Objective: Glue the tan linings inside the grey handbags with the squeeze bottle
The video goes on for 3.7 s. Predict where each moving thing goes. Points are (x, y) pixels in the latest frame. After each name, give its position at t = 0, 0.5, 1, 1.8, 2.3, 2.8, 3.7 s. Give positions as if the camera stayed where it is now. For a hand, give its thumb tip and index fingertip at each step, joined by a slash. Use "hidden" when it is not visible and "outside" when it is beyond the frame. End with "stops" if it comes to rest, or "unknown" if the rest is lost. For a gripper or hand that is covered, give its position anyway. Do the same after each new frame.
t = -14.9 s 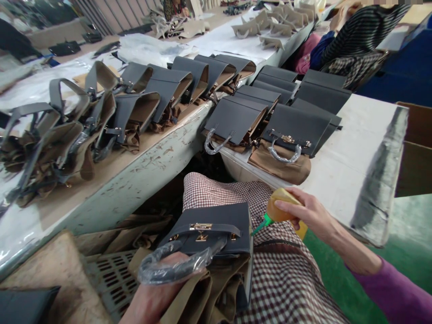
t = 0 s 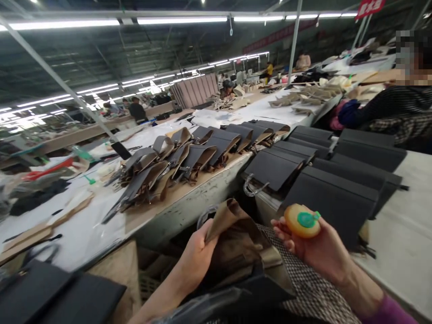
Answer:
yellow squeeze bottle with green nozzle: (302, 221) (290, 240) (287, 237) (312, 220) (328, 228) (318, 213) (310, 215)
grey handbag with tan lining: (243, 261) (240, 262) (245, 268) (236, 258) (232, 254) (241, 249) (241, 250)
left hand: (224, 229)/(229, 229) (240, 248)/(238, 234) (255, 279)/(248, 242) unknown
right hand: (300, 213)/(282, 220) (287, 225)/(272, 238) (282, 222)/(273, 221) (315, 208)/(300, 213) (325, 228)/(319, 205) (311, 219)/(317, 199) (302, 217)/(306, 201)

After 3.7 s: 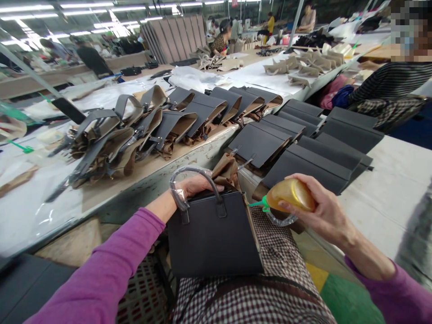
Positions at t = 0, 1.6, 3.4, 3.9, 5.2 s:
yellow squeeze bottle with green nozzle: (290, 197) (288, 215) hidden (278, 205) (284, 217)
grey handbag with tan lining: (213, 229) (214, 229) (212, 232) (211, 237) (211, 247)
left hand: (225, 189)/(224, 187) (225, 192)/(224, 187) (205, 227)/(208, 226) (207, 234)/(211, 230) (208, 249)/(214, 240)
right hand: (281, 200)/(287, 182) (278, 220)/(282, 202) unknown

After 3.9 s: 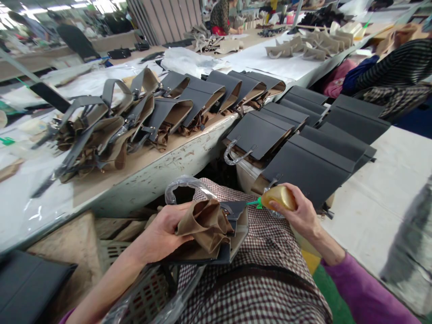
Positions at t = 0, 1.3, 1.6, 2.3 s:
yellow squeeze bottle with green nozzle: (278, 199) (285, 211) (282, 219) hidden
grey handbag with tan lining: (208, 234) (208, 244) (208, 256) (207, 258)
left hand: (204, 231)/(208, 227) (205, 247)/(212, 237) (205, 269)/(214, 259) (207, 271)/(218, 259)
right hand: (271, 201)/(279, 189) (281, 210)/(284, 202) (276, 219)/(281, 208) unknown

